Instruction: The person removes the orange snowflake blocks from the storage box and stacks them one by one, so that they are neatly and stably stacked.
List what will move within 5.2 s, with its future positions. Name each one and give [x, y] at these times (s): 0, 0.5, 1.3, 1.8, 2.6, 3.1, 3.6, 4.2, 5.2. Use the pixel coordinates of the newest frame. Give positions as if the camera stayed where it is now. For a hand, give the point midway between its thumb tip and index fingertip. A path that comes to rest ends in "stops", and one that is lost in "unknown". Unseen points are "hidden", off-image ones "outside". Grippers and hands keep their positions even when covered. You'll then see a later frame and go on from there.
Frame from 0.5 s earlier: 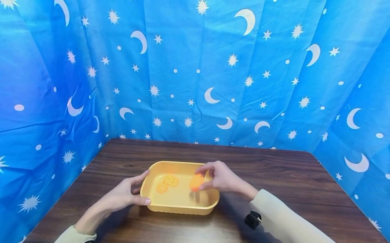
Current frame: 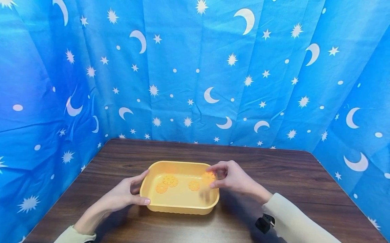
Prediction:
orange snowflake block: [208, 178] [224, 176] [243, 182] stops
right hand: [211, 179] [226, 177] [245, 183] [246, 185] [245, 185] [233, 184] [216, 182] [193, 183] [193, 186]

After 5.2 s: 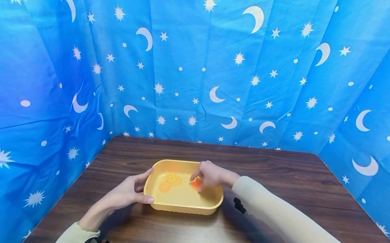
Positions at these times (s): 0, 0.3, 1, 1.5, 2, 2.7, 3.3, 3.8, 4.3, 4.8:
orange snowflake block: [197, 184] [197, 184] [187, 191] [187, 192] [188, 191] [187, 190] [187, 185] [197, 180] [213, 178] [231, 178]
right hand: [197, 186] [198, 186] [188, 192] [191, 192] [191, 192] [190, 192] [190, 186] [199, 181] [215, 178] [234, 179]

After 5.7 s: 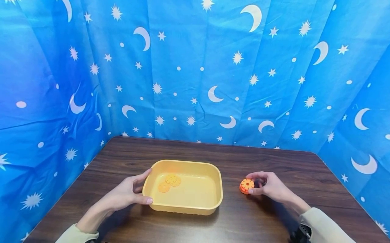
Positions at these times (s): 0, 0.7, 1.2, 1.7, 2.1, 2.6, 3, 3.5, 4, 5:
right hand: [249, 184] [248, 186] [243, 178] [206, 174] [186, 180] [182, 177] [173, 177] [167, 185] [168, 186] [170, 189]

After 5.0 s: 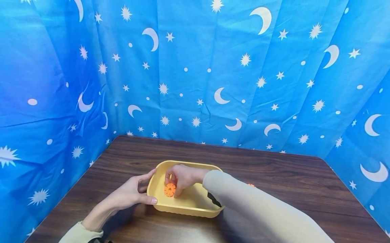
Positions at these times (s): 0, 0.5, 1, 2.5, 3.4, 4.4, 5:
orange snowflake block: [170, 190] [170, 184] [174, 178] [222, 175] [253, 186] [252, 189] [252, 189]
right hand: [174, 190] [174, 184] [178, 179] [225, 176] [255, 186] stops

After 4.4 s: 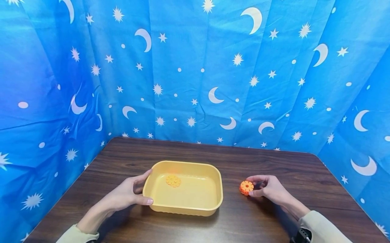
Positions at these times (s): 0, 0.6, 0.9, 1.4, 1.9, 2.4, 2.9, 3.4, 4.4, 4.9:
orange snowflake block: [172, 180] [172, 180] [172, 180] [172, 180] [172, 180] [172, 180] [172, 181] [173, 185] [176, 191] [177, 191]
right hand: [250, 186] [251, 184] [244, 177] [216, 171] [186, 176] [177, 181] [178, 184] [179, 186] [179, 191] [181, 191]

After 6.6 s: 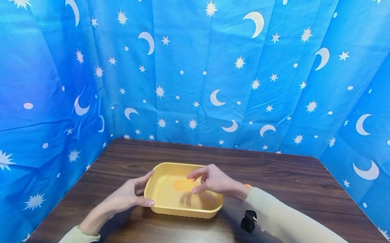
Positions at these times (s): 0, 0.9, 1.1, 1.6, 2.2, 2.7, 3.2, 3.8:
orange snowflake block: [192, 184] [220, 180] [232, 182] [248, 184] [250, 188] [248, 189] [248, 189] hidden
right hand: [193, 185] [225, 181] [235, 181] [251, 185] [254, 188] [253, 188] [248, 180] [206, 175]

